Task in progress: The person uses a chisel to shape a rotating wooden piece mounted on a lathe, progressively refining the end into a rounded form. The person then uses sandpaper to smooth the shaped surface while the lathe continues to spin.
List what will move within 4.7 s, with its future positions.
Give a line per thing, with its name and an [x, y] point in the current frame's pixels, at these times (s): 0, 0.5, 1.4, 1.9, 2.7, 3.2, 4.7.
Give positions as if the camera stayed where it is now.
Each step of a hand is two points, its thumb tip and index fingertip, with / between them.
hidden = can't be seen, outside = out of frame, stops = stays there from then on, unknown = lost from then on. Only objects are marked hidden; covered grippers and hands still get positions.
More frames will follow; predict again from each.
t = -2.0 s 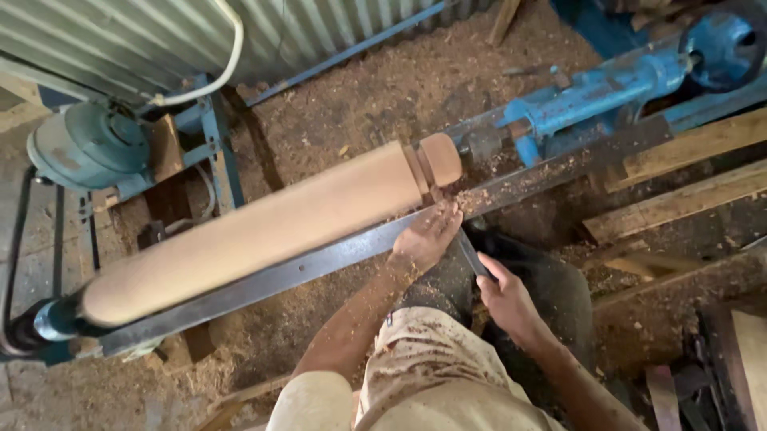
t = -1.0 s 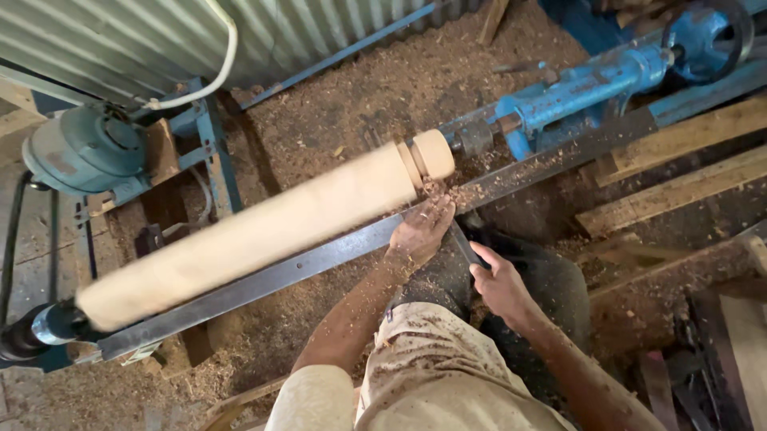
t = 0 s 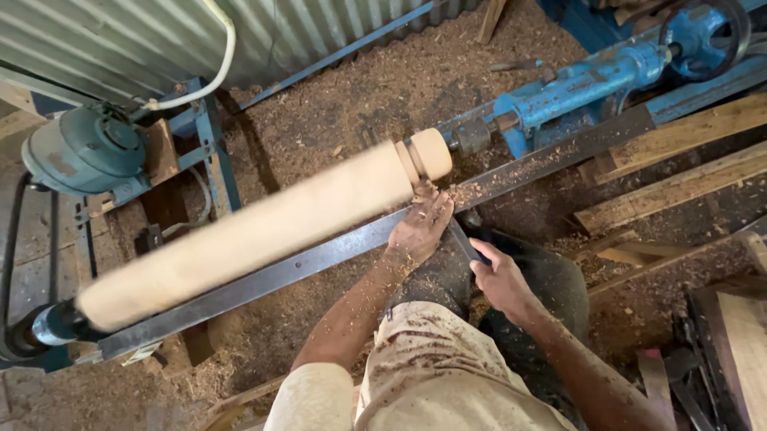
flat steel chisel: [464, 243] [465, 243] [461, 238] [461, 241] [459, 244] [461, 243] [469, 258]
left hand: [432, 226]/[449, 201] [436, 228]/[450, 203] [432, 227]/[447, 202] [431, 223]/[447, 201] [434, 223]/[447, 203] [431, 220]/[450, 194] [449, 237]/[465, 218]
right hand: [473, 265]/[471, 243] [472, 266]/[469, 245] [469, 264]/[468, 242] [467, 262]/[465, 242] [466, 266]/[463, 244] [467, 265]/[470, 242] [476, 287]/[473, 263]

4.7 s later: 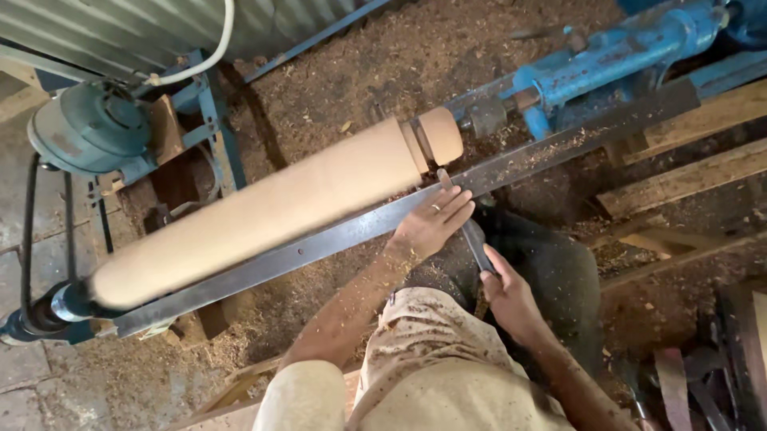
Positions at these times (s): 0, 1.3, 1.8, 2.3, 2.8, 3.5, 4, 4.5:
left hand: [455, 223]/[473, 204] [451, 215]/[462, 191] [449, 212]/[461, 190] [448, 218]/[460, 193] [439, 245]/[469, 234] [451, 209]/[465, 189] [448, 210]/[463, 188] [448, 208]/[458, 186]
right hand: [483, 276]/[481, 250] [474, 261]/[474, 235] [473, 259]/[473, 232] [473, 260]/[474, 233] [487, 273]/[493, 245] [469, 270]/[473, 246] [477, 266]/[479, 238] [482, 265]/[482, 238]

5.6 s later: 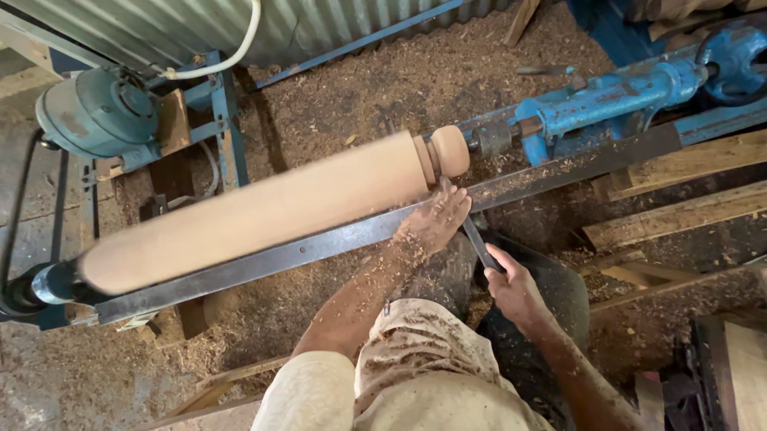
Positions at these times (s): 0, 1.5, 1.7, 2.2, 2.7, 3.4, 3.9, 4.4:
left hand: [449, 223]/[463, 199] [451, 228]/[464, 203] [455, 226]/[472, 206] [452, 231]/[467, 209] [456, 226]/[470, 203] [454, 229]/[473, 205] [459, 223]/[474, 202] [459, 221]/[480, 200]
right hand: [487, 272]/[485, 248] [492, 274]/[488, 248] [489, 283]/[491, 257] [484, 283]/[485, 257] [497, 272]/[494, 244] [487, 283]/[490, 259] [473, 282]/[478, 259] [470, 279]/[475, 257]

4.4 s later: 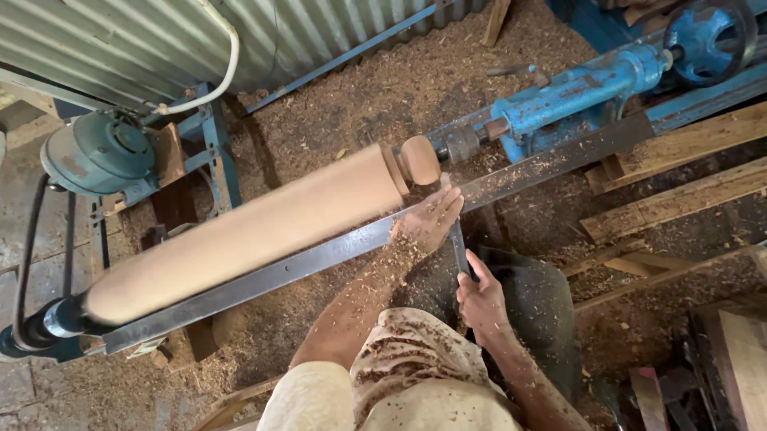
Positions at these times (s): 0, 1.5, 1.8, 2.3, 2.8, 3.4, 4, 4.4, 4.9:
flat steel chisel: [460, 250] [472, 247] [471, 249] [465, 245] [464, 243] [468, 242] [464, 241] [466, 241] [476, 235]
right hand: [459, 276]/[465, 254] [482, 277]/[481, 252] [477, 278]/[476, 255] [470, 273]/[471, 252] [469, 271]/[473, 249] [473, 269]/[475, 246] [466, 267]/[468, 245] [471, 268]/[471, 246] [496, 265]/[488, 239]

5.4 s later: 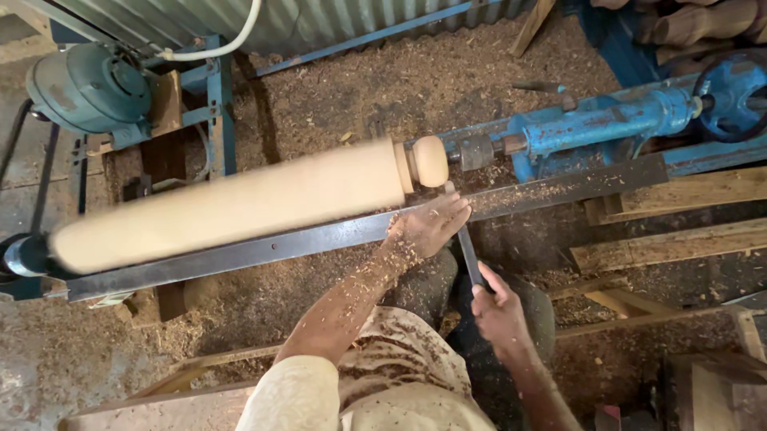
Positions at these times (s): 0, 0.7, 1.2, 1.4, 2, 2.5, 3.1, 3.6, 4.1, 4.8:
right hand: [474, 291]/[477, 266] [488, 289]/[487, 262] [498, 289]/[499, 263] [481, 290]/[480, 265] [462, 291]/[468, 268] [455, 290]/[462, 267] [454, 284]/[463, 261] [457, 282]/[465, 260] [455, 280]/[463, 257] [466, 290]/[470, 266]

